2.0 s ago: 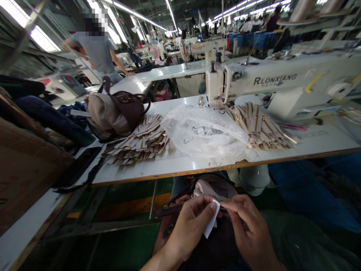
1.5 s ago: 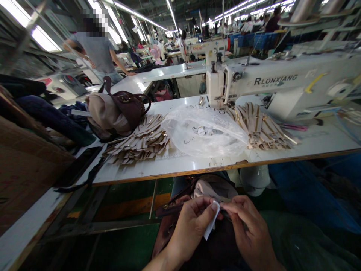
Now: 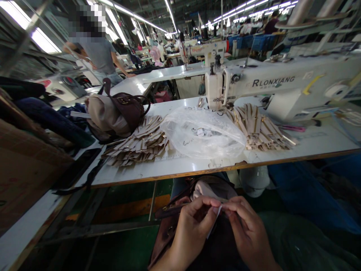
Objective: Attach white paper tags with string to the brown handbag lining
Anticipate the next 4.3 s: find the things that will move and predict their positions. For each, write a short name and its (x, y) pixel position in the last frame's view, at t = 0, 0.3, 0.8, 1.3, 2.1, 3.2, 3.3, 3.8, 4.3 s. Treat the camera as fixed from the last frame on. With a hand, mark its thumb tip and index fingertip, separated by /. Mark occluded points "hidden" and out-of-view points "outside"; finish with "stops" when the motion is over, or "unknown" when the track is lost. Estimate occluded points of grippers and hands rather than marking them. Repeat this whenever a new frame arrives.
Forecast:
white paper tag: (215, 221) (215, 221) (216, 221) (216, 221) (217, 225) (214, 224) (214, 225) (212, 227) (213, 234)
left hand: (218, 208)/(220, 207) (219, 208)/(221, 207) (219, 208)/(221, 205) (220, 208)/(222, 206) (223, 209)/(224, 206) (223, 211)/(225, 206) (222, 212)/(223, 211) (224, 214)/(221, 216) (223, 221)/(221, 223)
right hand: (230, 212)/(221, 208) (230, 213)/(221, 208) (229, 212)/(221, 208) (228, 212)/(222, 209) (228, 212)/(224, 211) (232, 215)/(226, 218) (233, 214)/(227, 219) (234, 216)/(227, 216) (234, 227)/(233, 229)

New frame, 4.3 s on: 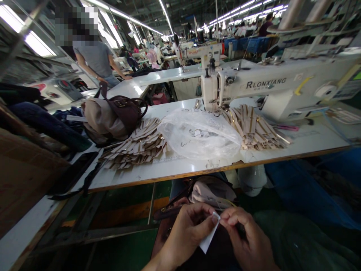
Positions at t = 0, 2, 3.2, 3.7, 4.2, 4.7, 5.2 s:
white paper tag: (210, 233) (217, 218) (217, 216) (217, 216) (217, 218) (216, 215) (210, 215)
brown handbag with beige lining: (204, 236) (213, 231) (213, 230) (213, 230) (213, 232) (213, 228) (211, 228)
needle with string: hidden hidden hidden hidden (235, 240) (232, 232) (230, 231)
left hand: (220, 220)/(218, 222) (215, 204)/(216, 197) (214, 202)/(214, 203) stops

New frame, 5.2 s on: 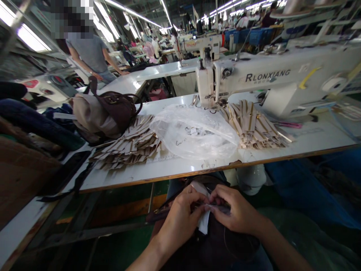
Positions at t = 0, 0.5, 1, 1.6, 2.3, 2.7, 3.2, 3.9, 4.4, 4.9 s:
needle with string: (225, 238) (224, 236) (224, 236) (223, 235) (224, 234) (224, 233) (224, 233) (224, 231) (212, 206) (211, 208)
left hand: (208, 205)/(210, 207) (205, 213)/(206, 204) (208, 206)/(209, 204) (205, 202)/(208, 204) (205, 202)/(210, 205) (206, 205)/(209, 206) (207, 205)/(209, 205) (202, 202)/(206, 205) stops
right hand: (215, 209)/(213, 205) (213, 208)/(213, 208) (213, 208)/(213, 207) (216, 207)/(216, 207) (213, 205)/(212, 207) (210, 204)/(211, 206) (210, 204)/(211, 205) (228, 202)/(223, 198) (218, 211)/(212, 209) (216, 213)/(210, 213)

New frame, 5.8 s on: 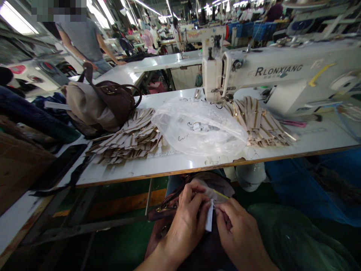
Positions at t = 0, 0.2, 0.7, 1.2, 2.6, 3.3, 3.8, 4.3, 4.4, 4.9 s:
white paper tag: (209, 216) (209, 217) (210, 219) (210, 219) (207, 223) (207, 222) stops
brown handbag with beige lining: (205, 234) (205, 234) (205, 235) (206, 237) (204, 243) (205, 242) (205, 241) (205, 240) stops
needle with string: (215, 205) (214, 206) (214, 204) (216, 204) (225, 195) (258, 176) (264, 175) (218, 198) (215, 199) (214, 199)
right hand: (221, 210)/(215, 214) (222, 211)/(216, 214) (220, 208)/(214, 211) (223, 215)/(219, 214) (239, 170)/(237, 175) (326, 157)/(341, 159) (345, 156)/outside (228, 197)/(223, 198) (224, 198)/(219, 201) (222, 197)/(217, 202)

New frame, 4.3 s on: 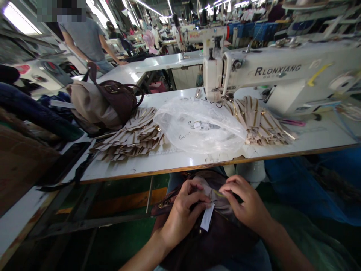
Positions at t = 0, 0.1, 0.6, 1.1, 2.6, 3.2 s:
right hand: (227, 192)/(223, 194) (224, 194)/(219, 197) (222, 193)/(216, 197) (219, 191)/(214, 197) (218, 193)/(215, 197) (216, 196)/(214, 200)

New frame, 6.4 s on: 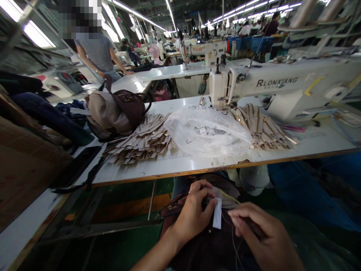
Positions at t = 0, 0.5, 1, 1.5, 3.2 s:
white paper tag: (217, 214) (218, 213) (218, 213) (216, 214) (217, 223)

